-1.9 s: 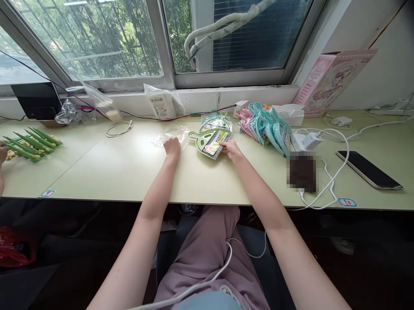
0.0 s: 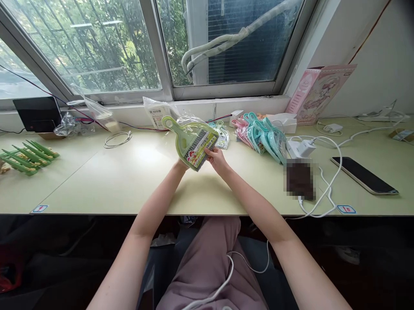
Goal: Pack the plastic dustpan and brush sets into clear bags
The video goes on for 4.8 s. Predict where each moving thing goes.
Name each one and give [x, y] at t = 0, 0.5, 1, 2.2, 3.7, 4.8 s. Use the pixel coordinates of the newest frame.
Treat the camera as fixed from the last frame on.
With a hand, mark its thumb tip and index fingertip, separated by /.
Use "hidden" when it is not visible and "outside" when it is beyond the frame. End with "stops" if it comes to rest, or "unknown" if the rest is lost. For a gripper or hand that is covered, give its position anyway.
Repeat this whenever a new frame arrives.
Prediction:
green dustpan and brush set: [194, 143] [218, 136] [222, 132] [209, 139] [205, 146] [214, 137]
clear plastic bag: [189, 132] [213, 132] [220, 131] [209, 138] [206, 145] [214, 136]
left hand: [190, 138]/[202, 141] [213, 154]/[213, 158] [216, 157]/[217, 161] [207, 152]/[204, 143] [197, 155]/[199, 152] [209, 153]/[202, 145]
right hand: [202, 147]/[204, 146] [221, 143]/[224, 142] [225, 143]/[227, 140] [217, 145]/[216, 144] [220, 143]/[222, 145] [225, 142]/[227, 142]

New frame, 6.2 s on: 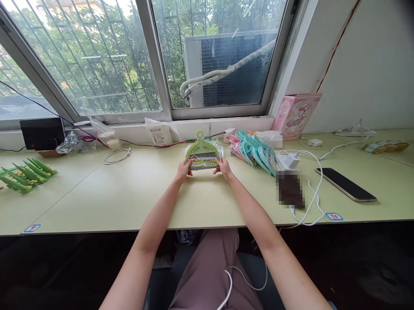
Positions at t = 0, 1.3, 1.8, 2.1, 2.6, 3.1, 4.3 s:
green dustpan and brush set: [203, 155] [161, 164] stops
clear plastic bag: [203, 155] [161, 164] stops
green plastic dustpan: hidden [209, 152] [211, 157] [200, 159] [205, 161] [201, 159] [206, 157]
green hand brush with gray bristles: hidden [209, 150] [210, 155] [200, 159] [203, 159] [201, 159] [206, 156]
colorful paper label: hidden [209, 157] [211, 162] [201, 165] [198, 172] [198, 170] [211, 164]
clear plastic bag: hidden [209, 152] [210, 157] [199, 159] stops
left hand: [193, 159]/[192, 163] [195, 167]/[198, 163] [192, 163]/[193, 161] [190, 158]/[187, 156] [196, 161]/[197, 161] [192, 159]/[193, 159] [191, 157]/[197, 161]

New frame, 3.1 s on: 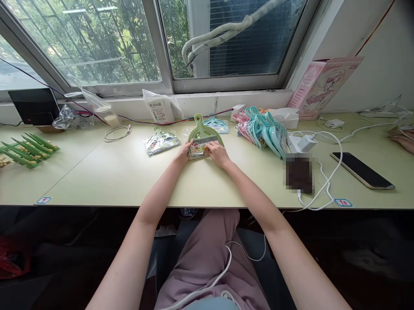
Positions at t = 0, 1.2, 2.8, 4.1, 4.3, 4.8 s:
green plastic dustpan: [204, 139] [210, 136] [218, 136] [211, 155] [214, 158] [190, 155]
green hand brush with gray bristles: [204, 139] [210, 135] [218, 135] [207, 155] [210, 158] [226, 150]
colorful paper label: [201, 150] [215, 144] [225, 144] [237, 144] stops
clear plastic bag: [202, 139] [206, 139] [167, 139] [161, 135] stops
left hand: [194, 139]/[195, 138] [194, 136]/[200, 140] [154, 142]/[139, 137] [205, 140]/[206, 144] [208, 140]/[209, 147] [187, 141]/[186, 146]
right hand: [206, 153]/[204, 151] [217, 141]/[220, 140] [226, 140]/[230, 138] [208, 144]/[209, 147] [214, 140]/[214, 149] [231, 136]/[228, 144]

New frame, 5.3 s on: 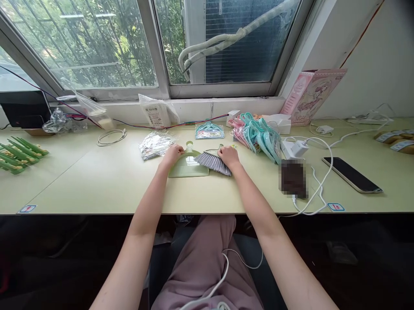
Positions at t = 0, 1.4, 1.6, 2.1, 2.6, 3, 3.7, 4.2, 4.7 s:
green plastic dustpan: [188, 164] [186, 163] [184, 161] [183, 145] [195, 155] [203, 156] [204, 158] [199, 153] [194, 147]
green hand brush with gray bristles: [215, 160] [216, 160] [216, 160] [219, 159] [206, 154] [204, 156] [204, 158] [198, 153] [194, 149]
colorful paper label: [233, 149] [233, 149] [233, 149] hidden hidden hidden hidden [223, 149] [229, 157]
left hand: [183, 153]/[185, 154] [185, 153]/[183, 152] [182, 149]/[180, 149] [172, 137]/[173, 137] [195, 144]/[196, 144] [202, 148]/[201, 144] [203, 148]/[199, 148] [194, 151]/[191, 149] [191, 147]/[187, 140]
right hand: [220, 151]/[221, 154] [223, 153]/[222, 152] [224, 152]/[222, 153] [220, 146]/[220, 144] [212, 140]/[211, 138] [211, 144]/[211, 139] [207, 145]/[207, 146] [223, 156]/[225, 147] [226, 161]/[227, 150]

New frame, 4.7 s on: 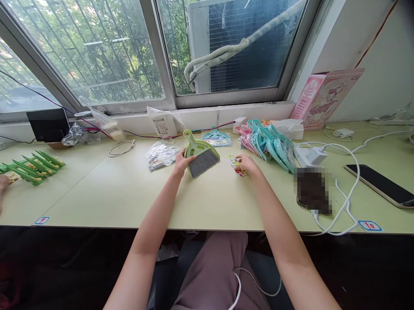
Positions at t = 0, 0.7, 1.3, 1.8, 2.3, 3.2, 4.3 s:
green plastic dustpan: [201, 156] [199, 154] [206, 151] [208, 151] [209, 150] [222, 143] [211, 162]
green hand brush with gray bristles: [201, 158] [200, 156] [206, 149] [208, 149] [209, 148] [222, 142] [210, 161]
colorful paper label: [237, 165] [217, 157] [213, 160] [214, 160] [215, 158] [227, 151] [216, 163]
clear plastic bag: [163, 153] [163, 153] [163, 153] [163, 153] [163, 153] [192, 151] [187, 150]
left hand: [198, 156]/[193, 149] [199, 155]/[193, 149] [204, 153]/[196, 147] [207, 160]/[197, 147] [208, 160]/[198, 146] [188, 156]/[197, 154] [180, 156]/[183, 156]
right hand: [235, 169]/[235, 158] [217, 156]/[218, 157] [216, 162]/[216, 164] [215, 161]/[219, 167] [213, 160]/[214, 158] [226, 153]/[229, 151] [217, 165]/[216, 161]

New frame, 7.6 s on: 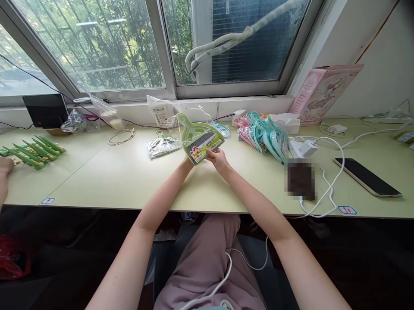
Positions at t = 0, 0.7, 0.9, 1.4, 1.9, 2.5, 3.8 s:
green plastic dustpan: [201, 140] [215, 133] [213, 134] [223, 132] [220, 132] [223, 132] [194, 138]
green hand brush with gray bristles: [200, 139] [214, 132] [212, 133] [222, 131] [219, 131] [222, 131] [194, 137]
colorful paper label: [206, 148] [216, 141] [215, 143] [224, 141] [222, 141] [224, 140] [198, 144]
clear plastic bag: [192, 128] [209, 123] [209, 125] [220, 129] [218, 131] [221, 131] [195, 140]
left hand: [194, 137]/[204, 139] [197, 138]/[201, 143] [196, 139]/[200, 145] [207, 150]/[206, 155] [205, 143]/[205, 141] [214, 148]/[215, 145] [188, 148]/[187, 142]
right hand: [204, 149]/[207, 148] [216, 144]/[219, 142] [214, 144]/[218, 143] [221, 141]/[225, 141] [220, 142]/[224, 141] [223, 142]/[226, 140] [223, 147]/[217, 138]

